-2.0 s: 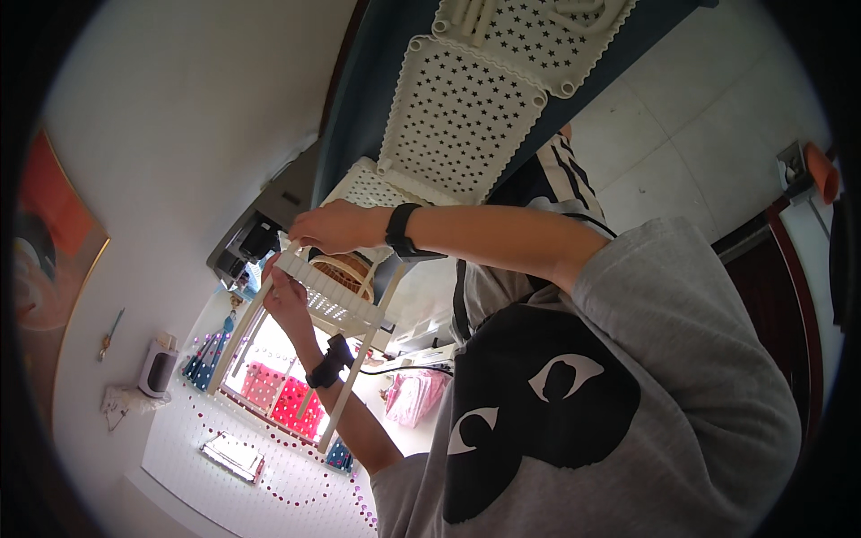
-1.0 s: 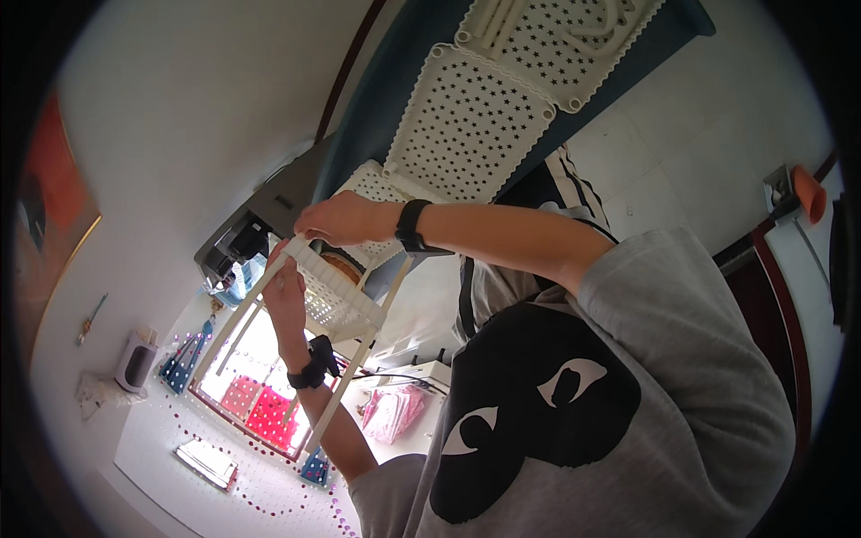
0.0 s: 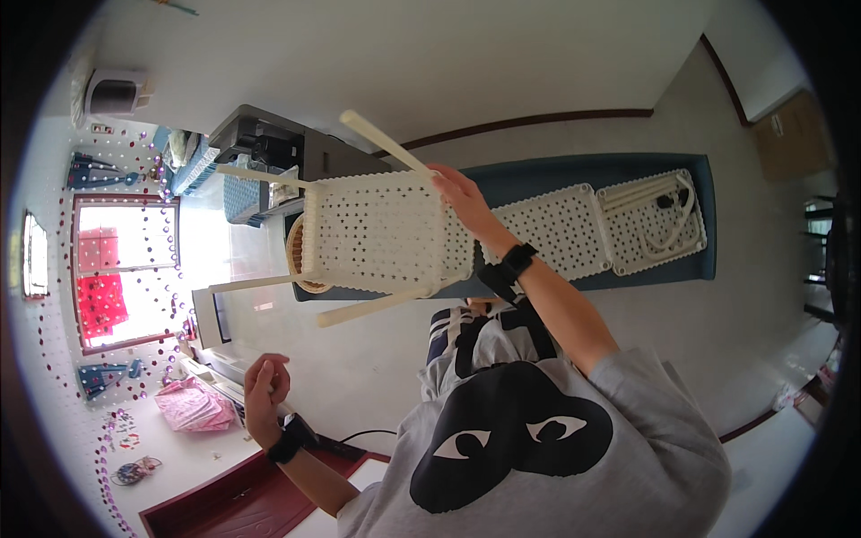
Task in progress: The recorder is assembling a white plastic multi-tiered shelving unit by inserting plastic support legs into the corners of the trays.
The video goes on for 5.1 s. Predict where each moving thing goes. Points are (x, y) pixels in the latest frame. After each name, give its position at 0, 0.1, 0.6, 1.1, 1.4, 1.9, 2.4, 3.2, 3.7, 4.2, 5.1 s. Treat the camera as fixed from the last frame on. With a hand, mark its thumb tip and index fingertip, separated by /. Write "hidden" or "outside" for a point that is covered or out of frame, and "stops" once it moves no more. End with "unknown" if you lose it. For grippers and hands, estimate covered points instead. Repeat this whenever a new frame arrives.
white plastic shelving unit: (381, 234) (373, 236) (357, 243) (367, 240) (372, 253) stops
white star-perforated tray: (552, 234) (552, 234) (552, 234) (552, 234) (552, 234) (541, 235) (536, 225) (240, 29) (252, 195) (278, 215) (284, 204)
white plastic support leg: hidden hidden hidden hidden hidden (329, 319) (357, 337) (207, 352) (207, 348) (234, 348) (273, 346)
left hand: (259, 355)/(273, 355) (250, 347)/(261, 351) (309, 200)/(311, 185) (331, 184)/(337, 178) (298, 198)/(306, 190) (312, 276)/(320, 274) (337, 280)/(343, 282) (207, 325)/(169, 297) (207, 323)/(172, 292) (229, 328)/(208, 300) (197, 310)/(228, 282)
right hand: (436, 180)/(427, 172) (436, 178)/(428, 174) (442, 176)/(453, 168) (435, 182)/(445, 183) (534, 210)/(547, 206) (597, 262)/(613, 243) (601, 233)/(612, 233) outside (358, 162)/(357, 80) (332, 240)/(357, 139) (325, 236)/(342, 148)

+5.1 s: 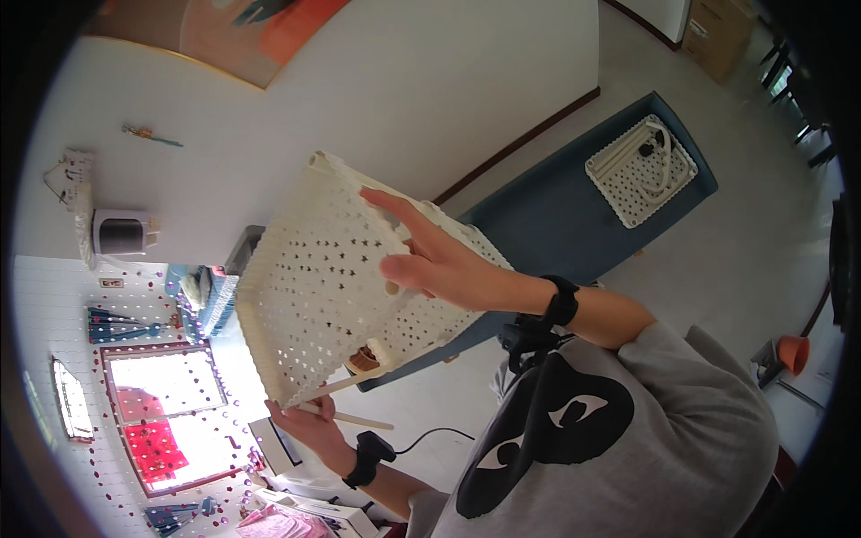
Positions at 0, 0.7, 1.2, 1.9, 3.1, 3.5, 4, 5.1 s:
white star-perforated tray: (323, 276) (299, 308) (295, 313) (321, 273) (315, 274) (313, 275) (311, 273) (301, 291)
white plastic support leg: (350, 418) (332, 417) (331, 426) (350, 411) (352, 409) (351, 407) (351, 409) (344, 408)
left hand: (262, 401)/(287, 368) (266, 392)/(299, 376) (271, 392)/(309, 386) (265, 395)/(313, 378) (265, 404)/(314, 399) (265, 406)/(314, 400) (266, 403)/(316, 399) (277, 400)/(316, 370)
right hand: (380, 260)/(367, 192) (397, 230)/(387, 177) (411, 208)/(394, 171) (396, 199)/(376, 181) (361, 238)/(364, 191) (364, 233)/(361, 193) (369, 205)/(358, 189) (367, 223)/(366, 181)

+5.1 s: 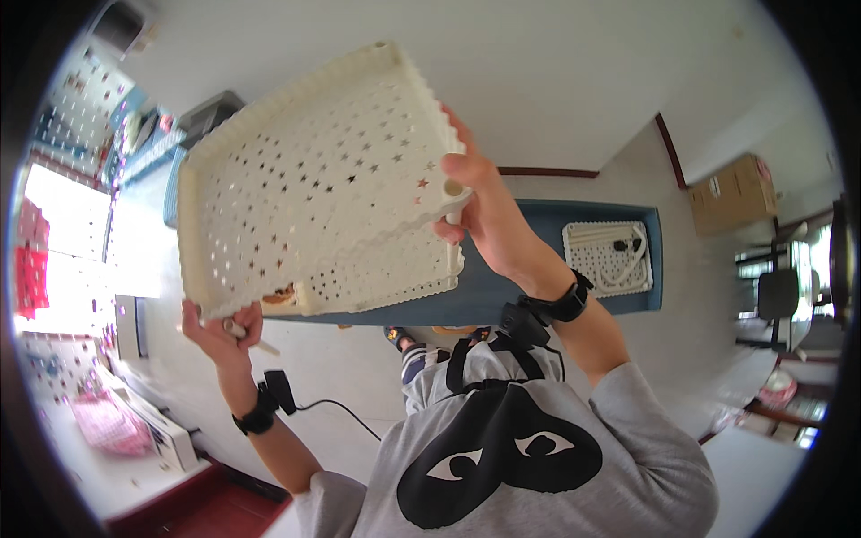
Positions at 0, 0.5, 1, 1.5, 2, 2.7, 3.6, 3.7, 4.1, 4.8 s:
white plastic shelving unit: (377, 273) (368, 283) (356, 291) (363, 283) (377, 263) (426, 299) (479, 266) (477, 295) (466, 312) (466, 308)
white star-perforated tray: (320, 182) (311, 191) (300, 216) (309, 209) (333, 170) (429, 232) (523, 175) (528, 209) (529, 245) (533, 246)
white plastic support leg: (252, 338) (258, 340) (253, 350) (256, 335) (288, 341) hidden (295, 294) (303, 279) (301, 276) (300, 232)
left hand: (181, 293)/(240, 279) (195, 274)/(258, 282) (217, 271)/(253, 308) (210, 263)/(258, 288) (244, 246)/(300, 270) (534, 382)/(532, 346) (294, 186)/(326, 170) (314, 164)/(350, 153) (308, 159)/(344, 139) (344, 215)/(341, 171)
right hand: (448, 160)/(435, 121) (512, 173)/(469, 194) (518, 198)/(463, 214) (515, 193)/(480, 238) (547, 141)/(505, 147) (551, 359)/(536, 299) (675, 215)/(644, 200) (690, 222)/(656, 204) (607, 399)/(646, 345) (576, 385)/(637, 338)

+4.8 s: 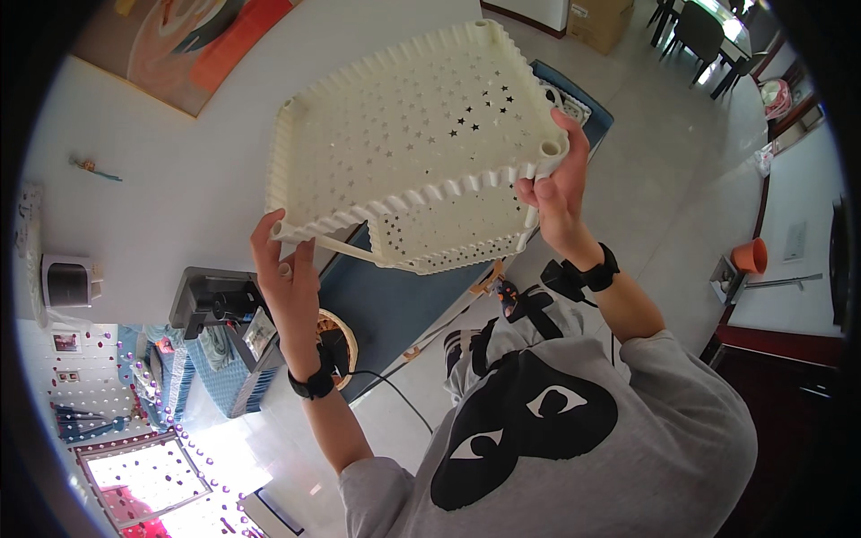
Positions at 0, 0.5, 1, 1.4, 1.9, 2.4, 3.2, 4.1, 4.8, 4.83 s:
white plastic shelving unit: (447, 231) (431, 250) (423, 253) (424, 249) (422, 251) (419, 251) (420, 250) (434, 235) (370, 206) (370, 206)
white star-perforated tray: (410, 132) (397, 120) (385, 104) (387, 101) (384, 102) (389, 100) (392, 109) (349, 165) (359, 174) (351, 178)
white plastic support leg: (287, 273) (310, 338) hidden hidden hidden hidden (337, 337) (313, 321) (318, 370) (322, 374)
left hand: (305, 239)/(280, 213) (275, 260)/(291, 229) (310, 275)/(281, 237) (314, 264)/(282, 232) (315, 259)/(289, 231) (316, 268)/(295, 238) (279, 247)/(347, 243) (251, 286)/(310, 294) (273, 376)/(266, 361) (279, 382)/(265, 369)
right hand: (540, 178)/(549, 113) (528, 127)/(520, 90) (504, 100)/(496, 75) (511, 97)/(505, 76) (514, 99)/(507, 80) (518, 97)/(508, 82) (518, 101)/(501, 98) (462, 108)/(450, 93) (516, 133)/(525, 138) (515, 133)/(525, 140)

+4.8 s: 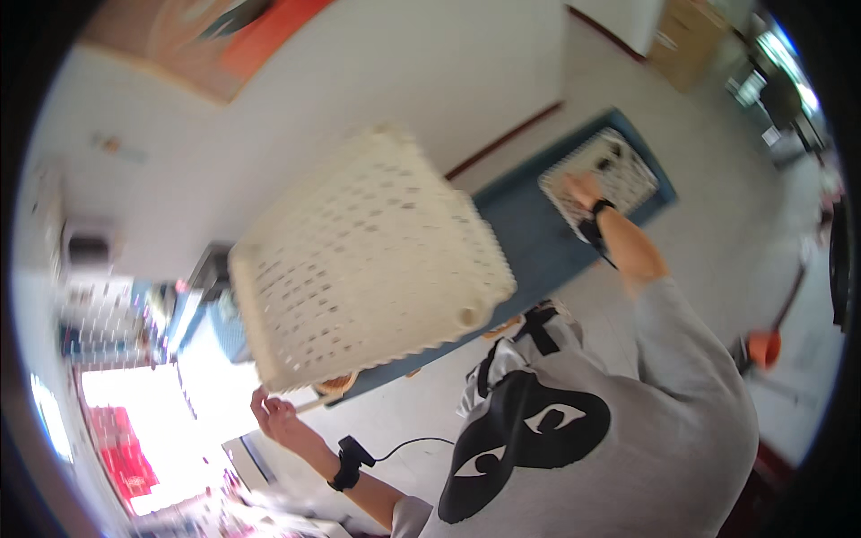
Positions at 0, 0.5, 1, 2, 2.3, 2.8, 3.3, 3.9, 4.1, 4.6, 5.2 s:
white plastic shelving unit: (471, 256) (471, 256) (471, 256) (471, 256) (471, 256) (471, 256) (471, 256) (399, 263) (398, 265) (400, 279) (379, 317)
white star-perforated tray: (361, 258) (361, 258) (361, 258) (361, 258) (361, 258) (361, 258) (361, 258) (346, 260) (343, 263) (343, 258) (346, 248)
white plastic support leg: (309, 405) (275, 442) (198, 350) (239, 403) (181, 314) (159, 254) (164, 250) (170, 236) (169, 232) (177, 214) (182, 174)
bunch of white support legs: (579, 165) (580, 168) (597, 164) (522, 69) outside outside outside (314, 12) (291, 28) (264, 24) (597, 6)
white plastic support leg: hidden hidden hidden hidden hidden (379, 18) (370, 11) (347, 29) (336, 38) (326, 26) (372, 3)
left hand: (271, 407)/(261, 390) (268, 468)/(268, 469) (146, 403)/(145, 391) (177, 356)/(158, 337) (110, 300)/(109, 278) (87, 258)/(92, 247) (90, 244)/(95, 239) (102, 209)/(123, 206) (103, 204)/(123, 204) (135, 204)/(151, 199) (253, 297)/(271, 267)
right hand: (564, 179)/(573, 186) (564, 169)/(581, 174) (577, 182)/(582, 192) (522, 83)/(515, 100) outside (351, 6)/(353, 14) (344, 7)/(343, 18) (317, 37)/(326, 46) (303, 56)/(314, 62) (308, 75)/(324, 84) outside/(558, 7)

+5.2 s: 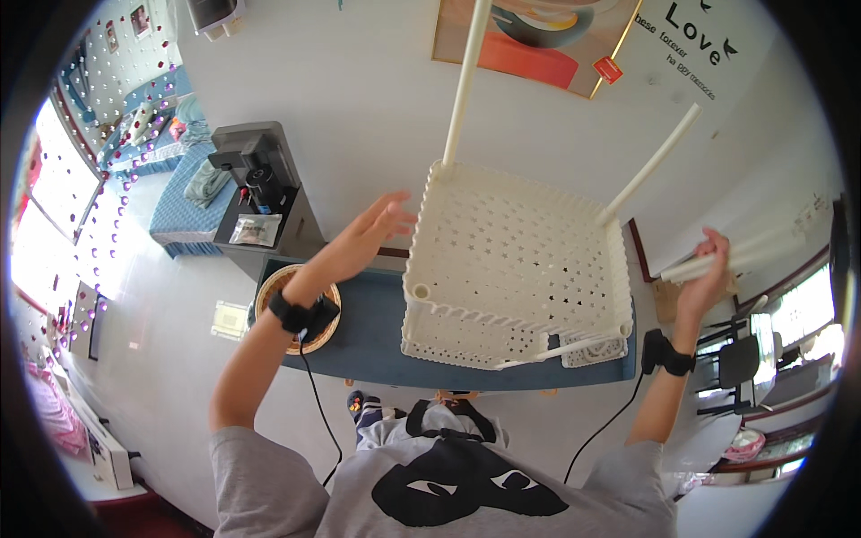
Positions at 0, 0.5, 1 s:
white plastic shelving unit: (491, 316) (457, 306) (449, 302)
white star-perforated tray: (518, 253) (542, 263) (537, 270)
white plastic support leg: (467, 74) (504, 103) (497, 128)
bunch of white support legs: (727, 258) (656, 360) (593, 322)
white plastic support leg: (651, 163) (674, 180) (684, 187)
left hand: (397, 208)/(411, 203) (455, 335)/(464, 329) (452, 351)/(461, 344)
right hand: (724, 252)/(707, 244) (657, 305)/(627, 341) (519, 293)/(523, 341)

